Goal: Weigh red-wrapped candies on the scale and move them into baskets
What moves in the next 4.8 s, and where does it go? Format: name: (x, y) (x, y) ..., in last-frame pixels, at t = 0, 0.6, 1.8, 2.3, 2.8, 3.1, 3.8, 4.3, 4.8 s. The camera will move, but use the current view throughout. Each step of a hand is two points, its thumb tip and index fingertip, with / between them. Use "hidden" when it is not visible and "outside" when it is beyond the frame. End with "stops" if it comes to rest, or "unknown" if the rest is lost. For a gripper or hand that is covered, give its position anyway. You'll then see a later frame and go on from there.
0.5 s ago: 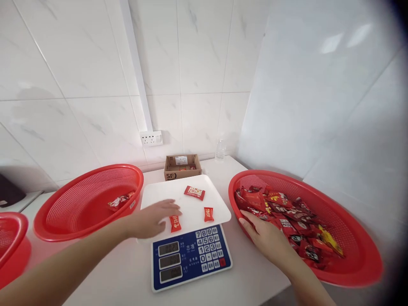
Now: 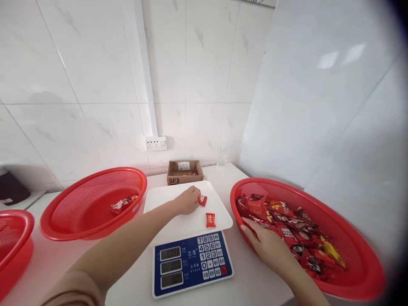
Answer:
red candy with cream label: (202, 201) hidden hidden (132, 192) stops
left hand: (202, 205)/(201, 199) (141, 179)/(139, 176) (146, 206)/(146, 191) (171, 229)/(173, 213) (166, 227)/(169, 212) (168, 231)/(172, 214) (168, 221)/(167, 202) (168, 222)/(170, 209) (164, 233)/(174, 219)
right hand: (244, 225)/(241, 220) (244, 225)/(241, 220) (239, 213)/(235, 206) (244, 202)/(241, 199) (219, 194)/(216, 182) (249, 211)/(244, 199) (170, 226)/(167, 203) (176, 216)/(177, 214) (220, 209)/(216, 199)

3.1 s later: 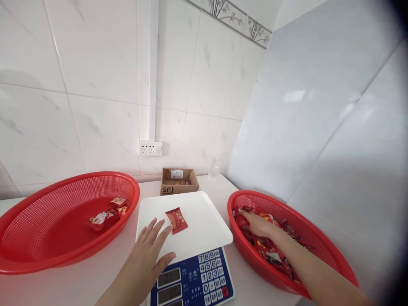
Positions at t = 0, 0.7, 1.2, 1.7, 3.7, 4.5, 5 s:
large red packet with gold pattern: hidden (175, 236) (179, 232) (173, 242) (166, 226) stops
maroon candy with white characters: hidden hidden hidden hidden hidden (197, 221) (190, 232)
small red candy with white label: hidden hidden hidden hidden (243, 202) (203, 208) (198, 205)
red and black candy: hidden hidden hidden hidden hidden (198, 212) (185, 220)
left hand: (170, 249)/(172, 228) (178, 239)/(171, 215) (173, 240)/(174, 223) (163, 253)/(175, 234) (166, 245)/(170, 229) (165, 248)/(168, 227) (166, 249)/(169, 228)
right hand: (247, 224)/(240, 212) (177, 245)/(172, 217) (182, 232)/(183, 230) (223, 223)/(217, 212) (243, 199)/(243, 198) (199, 226)/(199, 210) (193, 214)/(192, 198)

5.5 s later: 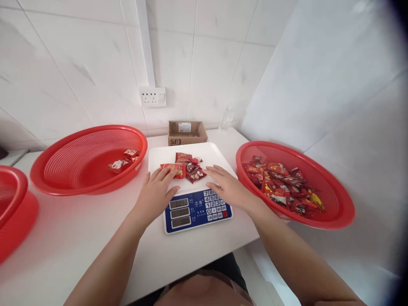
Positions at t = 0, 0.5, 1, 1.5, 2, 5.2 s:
left hand: (176, 185)/(177, 172) (178, 184)/(178, 170) (171, 190)/(169, 176) (165, 199)/(164, 187) (174, 188)/(172, 176) unknown
right hand: (207, 182)/(200, 170) (205, 181)/(199, 174) (209, 183)/(203, 174) (240, 189)/(234, 176) (238, 189)/(233, 178) (248, 164)/(248, 163)

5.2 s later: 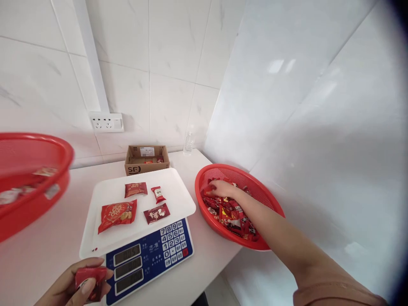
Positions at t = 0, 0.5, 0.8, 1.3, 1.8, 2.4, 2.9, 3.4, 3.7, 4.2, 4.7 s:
dark red candy with gold print: (136, 189) (136, 189) (136, 189) (136, 189) (136, 189) (136, 189) (136, 189) (136, 189) (134, 188) (10, 245) hidden
large red packet with gold pattern: (118, 215) (118, 215) (118, 215) (118, 215) (118, 215) (118, 215) (123, 212) (2, 206) stops
red and black candy: hidden (93, 280) (86, 284) outside (200, 221) (203, 217) (202, 217) (199, 218) (200, 219) (197, 216) (197, 216)
small orange-red candy: (208, 189) (196, 175) (139, 204) (139, 204) (139, 204) (139, 204) (139, 204) (139, 204) (139, 204) (139, 204) hidden
right hand: (208, 189)/(208, 187) (195, 179)/(192, 175) (166, 188)/(162, 178) outside (204, 217)/(208, 216) (205, 212)/(209, 213) (205, 212)/(207, 215) stops

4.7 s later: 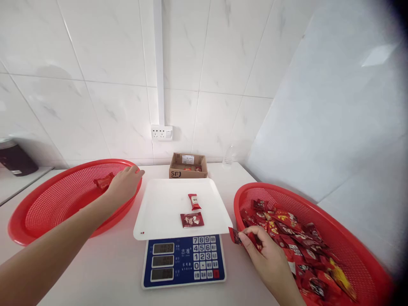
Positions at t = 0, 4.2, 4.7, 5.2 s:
red and black candy: (235, 235) (177, 198) stops
right hand: (241, 232)/(243, 238) (253, 230)/(250, 216) (258, 226)/(254, 219) (273, 198)/(270, 193)

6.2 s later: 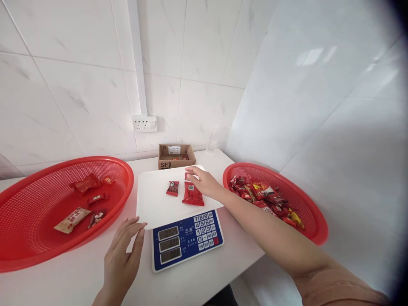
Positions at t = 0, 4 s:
small red candy: (189, 176) (179, 187)
right hand: (189, 174)/(185, 171) (238, 180)/(238, 176)

